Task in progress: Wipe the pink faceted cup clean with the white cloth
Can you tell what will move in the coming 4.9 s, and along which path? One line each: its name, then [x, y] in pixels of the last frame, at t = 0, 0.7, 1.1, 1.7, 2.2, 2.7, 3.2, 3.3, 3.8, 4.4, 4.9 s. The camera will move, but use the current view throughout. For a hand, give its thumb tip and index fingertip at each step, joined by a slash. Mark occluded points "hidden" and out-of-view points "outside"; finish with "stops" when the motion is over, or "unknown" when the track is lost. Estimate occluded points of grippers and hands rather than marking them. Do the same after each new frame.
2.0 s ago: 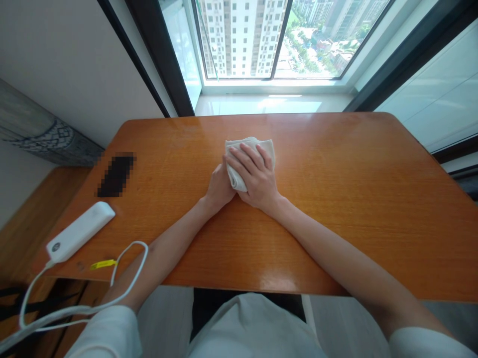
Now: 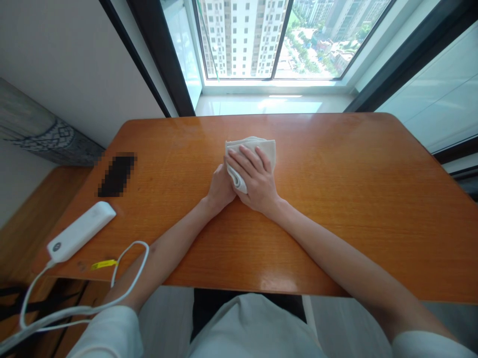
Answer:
white cloth: [249, 161] [272, 156] [266, 157] [266, 157] [253, 162] [265, 158] [255, 162] [250, 165] [268, 159] [251, 163] [267, 160]
left hand: [245, 169]/[239, 163] [255, 177]/[243, 157] [251, 180]/[247, 156] [250, 177]/[240, 160] [243, 171]/[239, 161] [250, 177]/[239, 159] [244, 171]/[239, 160] [242, 171]/[240, 162] [250, 177]/[238, 159] [245, 171]/[241, 161] [249, 176]/[238, 159]
right hand: [232, 181]/[222, 157] [277, 149]/[261, 147] [263, 158]/[253, 148] [273, 146]/[255, 153] [233, 182]/[226, 155] [272, 145]/[254, 148] [236, 182]/[228, 156] [231, 186]/[220, 160] [274, 145]/[260, 155] [234, 182]/[223, 159] [273, 145]/[259, 157]

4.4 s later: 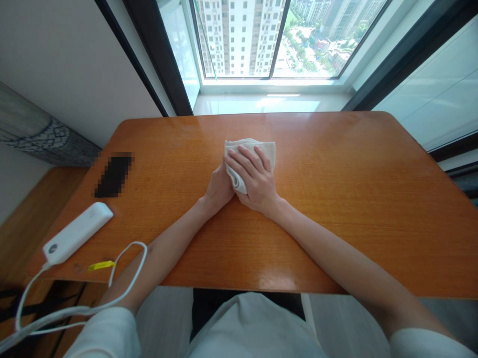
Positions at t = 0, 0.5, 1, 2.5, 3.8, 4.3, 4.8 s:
white cloth: [249, 162] [265, 159] [248, 163] [256, 157] [249, 160] [265, 156] [245, 162]
right hand: [232, 182]/[221, 159] [271, 144]/[257, 156] [228, 186]/[217, 162] [246, 171]/[242, 145] [234, 180]/[224, 157] [272, 147]/[257, 155] [230, 184]/[218, 160]

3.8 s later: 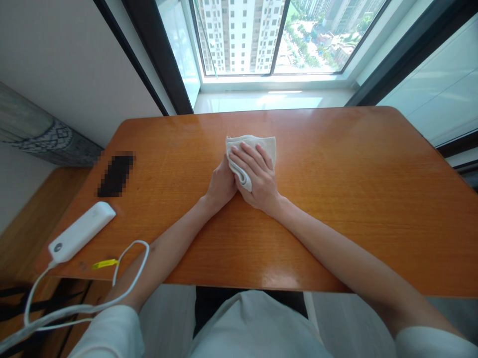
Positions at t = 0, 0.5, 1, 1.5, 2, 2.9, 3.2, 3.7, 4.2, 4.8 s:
pink faceted cup: hidden [248, 160] [248, 160] [247, 160] hidden hidden [245, 159] [245, 159] [247, 163] [239, 167]
white cloth: [250, 158] [266, 154] [246, 160] [265, 154] [248, 159] [240, 163] [262, 151] [266, 154] [260, 153] [251, 156]
right hand: [235, 178]/[225, 155] [273, 144]/[258, 153] [231, 182]/[219, 158] [269, 144]/[256, 150] [231, 180]/[220, 154] [225, 188]/[211, 163] [267, 146]/[254, 144] [272, 141]/[263, 145] [258, 159]/[250, 140] [248, 169]/[240, 145]

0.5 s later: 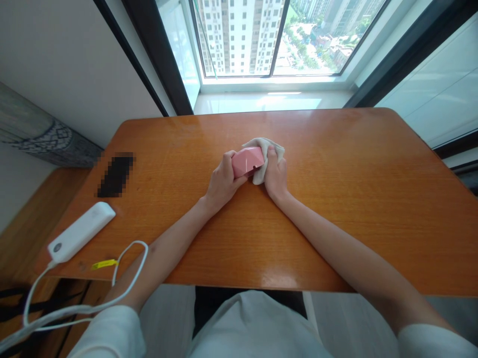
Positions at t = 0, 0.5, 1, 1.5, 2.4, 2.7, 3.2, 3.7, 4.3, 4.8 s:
pink faceted cup: [247, 161] [247, 161] [247, 161] hidden hidden [245, 160] [244, 160] [247, 163] [238, 168] [248, 164]
white cloth: [265, 155] [245, 161] [264, 155] [247, 160] [239, 164] [261, 152] [265, 155] [259, 154] [250, 156] [265, 153]
right hand: [272, 145]/[257, 154] [231, 183]/[219, 159] [268, 145]/[255, 151] [230, 180]/[220, 155] [224, 188]/[210, 164] [266, 147]/[253, 145] [271, 142]/[262, 146] [257, 160]/[249, 142] [247, 170]/[240, 146] [267, 146]/[249, 147]

